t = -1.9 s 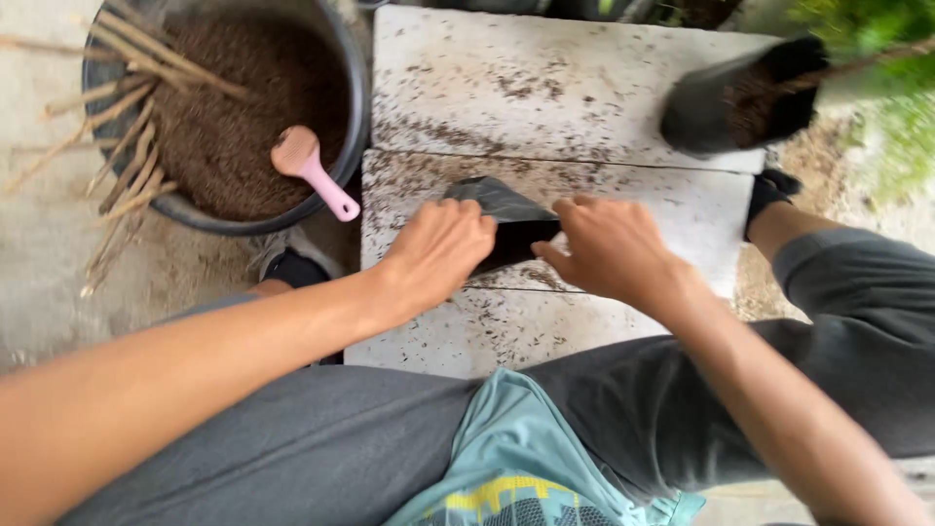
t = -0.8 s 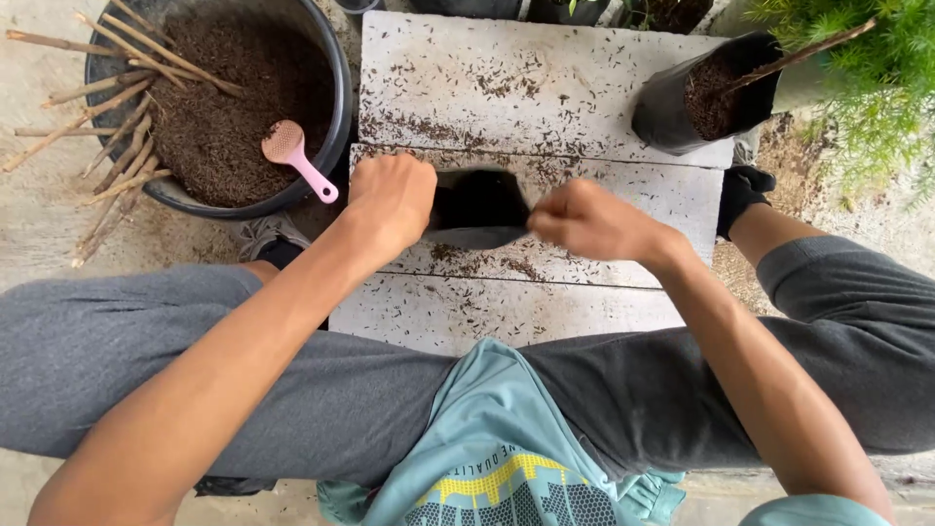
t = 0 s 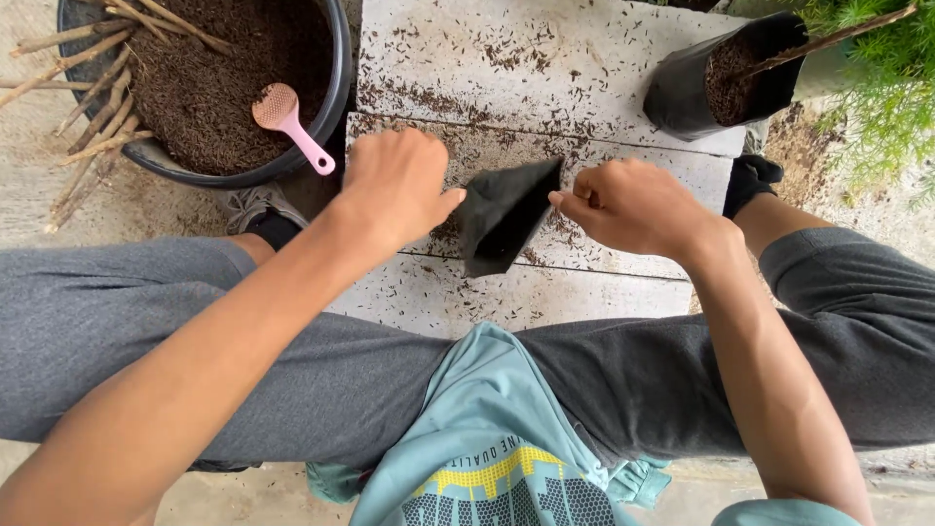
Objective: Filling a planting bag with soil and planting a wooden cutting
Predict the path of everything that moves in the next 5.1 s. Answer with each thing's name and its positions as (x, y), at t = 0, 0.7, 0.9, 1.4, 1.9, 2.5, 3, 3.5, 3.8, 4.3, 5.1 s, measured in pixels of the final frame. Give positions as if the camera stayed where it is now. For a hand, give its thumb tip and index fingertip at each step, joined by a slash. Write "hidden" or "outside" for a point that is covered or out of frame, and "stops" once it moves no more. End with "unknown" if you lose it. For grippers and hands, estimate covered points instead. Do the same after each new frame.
black plastic planting bag: (505, 213) (527, 196) (514, 197) (507, 192) (520, 185) (516, 211) stops
pink plastic scoop: (289, 123) (289, 123) (289, 123) (289, 123) (289, 123) (289, 123) (289, 123) (290, 85) (270, 23) (237, 71) (268, 68)
left hand: (457, 201)/(418, 183) (471, 195)/(453, 204) (463, 189)/(407, 214) (501, 212)/(460, 197) (473, 188)/(452, 190) (462, 218)/(426, 185) (288, 92)/(255, 101) (244, 136)/(227, 118) (204, 151)/(175, 112) (205, 143)/(162, 107) (223, 141)/(174, 105)
right hand: (555, 199)/(589, 227) (565, 197)/(599, 233) (571, 207)/(632, 236) (552, 202)/(585, 237) (565, 198)/(596, 224) (582, 181)/(598, 198) (376, 139)/(385, 136) (326, 104)/(337, 111) (283, 30)/(310, 31) (252, 75)/(287, 68) (264, 63)/(310, 65)

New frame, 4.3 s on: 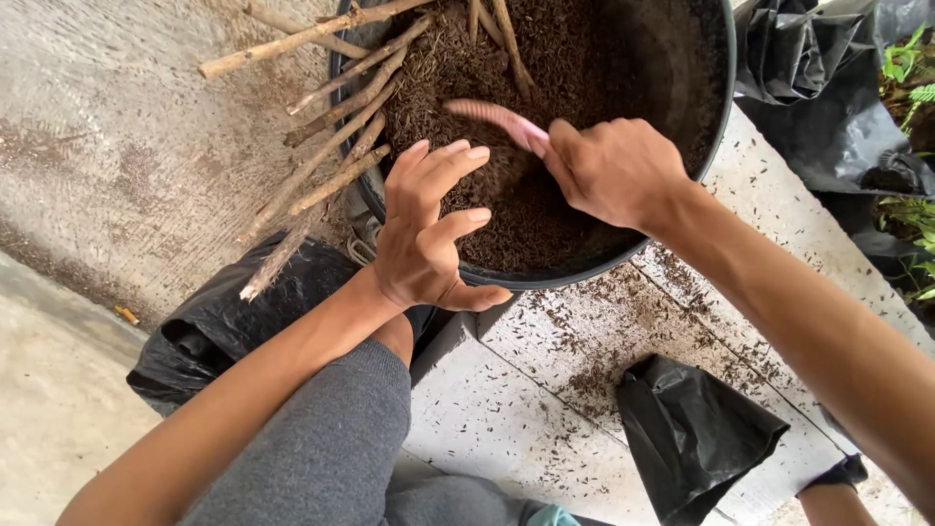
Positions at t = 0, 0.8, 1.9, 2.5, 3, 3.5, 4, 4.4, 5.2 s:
black plastic planting bag: (694, 434) (694, 434) (694, 434) (691, 448) (704, 460) (706, 470) stops
pink plastic scoop: (519, 127) (577, 179) (895, 513) outside outside (776, 499) (780, 506) (776, 495) (716, 471)
left hand: (507, 300)/(479, 217) (516, 292)/(489, 214) (706, 521)/outside (646, 489)/(660, 465) (650, 502)/(661, 476) (649, 501)/(651, 484) (657, 489)/(643, 488) (653, 498)/(668, 470) (643, 495)/(663, 458)
right hand: (538, 152)/(576, 166) (579, 175)/(628, 215) (917, 515)/(867, 524) outside (799, 524)/outside (778, 489)/outside (763, 485)/outside (773, 477)/outside (738, 504)/(747, 517)

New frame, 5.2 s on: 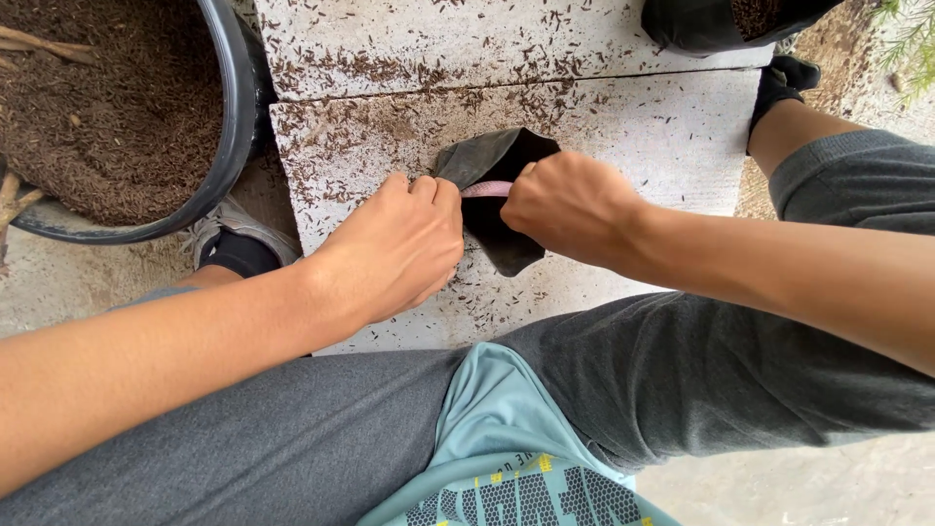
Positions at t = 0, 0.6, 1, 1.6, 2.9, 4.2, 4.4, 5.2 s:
black plastic planting bag: (494, 197) (496, 194) (499, 196) (499, 193) (503, 196) (503, 196) (509, 179) (529, 175)
pink plastic scoop: (492, 190) (504, 188) (509, 173) (513, 177) (308, 109) (192, 115) stops
left hand: (445, 263)/(427, 219) (431, 253)/(408, 219) (436, 256)/(410, 220) (442, 261)/(418, 214) (421, 304)/(484, 239) (486, 233)/(413, 188) (472, 199)/(420, 217) (441, 152)/(425, 162)
right hand: (547, 201)/(567, 205) (556, 209)/(568, 227) (561, 203)/(572, 214) (561, 212)/(565, 228) (353, 146)/(351, 100) (550, 208)/(577, 219) (558, 196)/(571, 210) (653, 89)/(644, 102)

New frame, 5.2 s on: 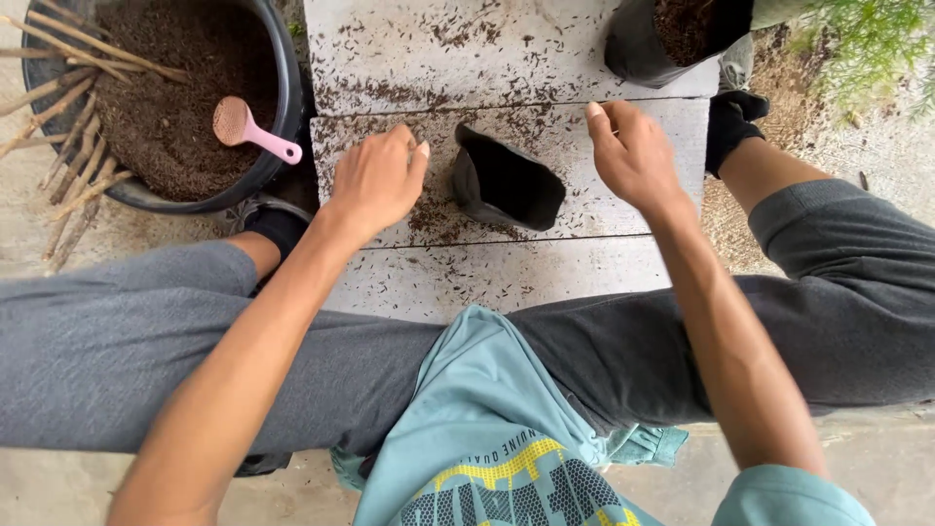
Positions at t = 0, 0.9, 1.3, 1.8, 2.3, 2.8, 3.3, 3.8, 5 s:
black plastic planting bag: (505, 181) (505, 181) (505, 181) (507, 188) (470, 159) (487, 166) (477, 177) stops
left hand: (426, 150)/(417, 163) (406, 146)/(436, 149) (389, 124)/(402, 116) (501, 149)/(477, 124) (428, 172)/(411, 134) (422, 184)/(388, 139) (409, 140)/(434, 166) (394, 137)/(425, 159) (456, 206)/(402, 161)
right hand: (589, 111)/(589, 125) (554, 128)/(564, 127) (575, 125)/(572, 110) (544, 141)/(537, 174) (493, 172)/(507, 174) (549, 125)/(541, 132) (546, 119)/(522, 146) (536, 139)/(523, 164) (520, 170)/(523, 172)

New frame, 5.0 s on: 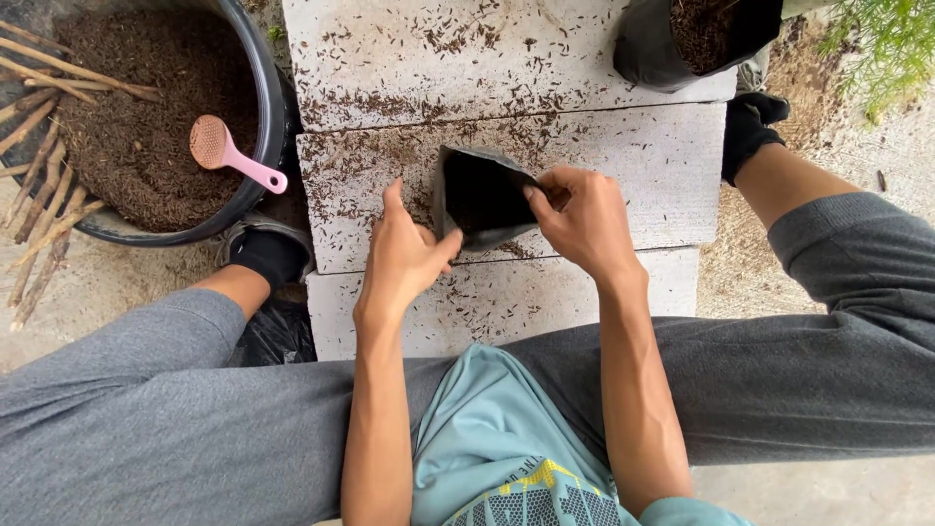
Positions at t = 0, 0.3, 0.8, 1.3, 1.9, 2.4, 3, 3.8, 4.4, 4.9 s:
black plastic planting bag: (485, 197) (487, 223) (488, 218) (465, 236) stops
pink plastic scoop: (229, 153) (229, 153) (229, 153) (229, 153) (221, 144) (147, 68) (221, 139) (144, 98) (289, 111) (472, 172)
left hand: (457, 235)/(396, 184) (452, 278)/(414, 203) (450, 262)/(411, 187) (409, 245)/(356, 191) (141, 267)/(158, 265) (107, 253)/(135, 246) (167, 256)/(164, 257) (115, 253)/(142, 248) (120, 286)/(141, 266) (314, 242)/(351, 157)
right hand: (526, 194)/(529, 195) (542, 216)/(544, 210) (522, 254)/(518, 171) (452, 210)/(445, 165) (239, 162)/(250, 138) (147, 64)/(174, 55) (221, 126)/(250, 110) (112, 95)/(191, 84) (285, 113)/(372, 108) (471, 173)/(537, 176)

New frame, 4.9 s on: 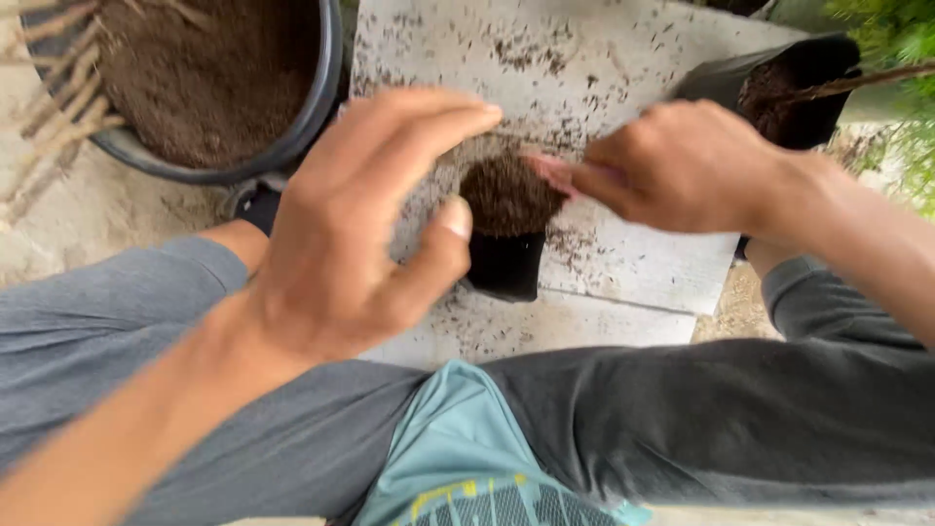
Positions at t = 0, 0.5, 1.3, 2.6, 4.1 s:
black plastic planting bag: (505, 256) (483, 246) (488, 245) (488, 245) (503, 233)
pink plastic scoop: (545, 175) (536, 222) (509, 228) (495, 218) (493, 230)
left hand: (436, 198)/(485, 123) (428, 304)/(451, 275) (417, 346)/(475, 296) (415, 337)/(474, 298) (445, 217)/(429, 214)
right hand: (554, 176)/(610, 196) (543, 224)/(619, 240) (511, 235)/(574, 242) (567, 213)/(574, 223) (526, 254)/(541, 270)

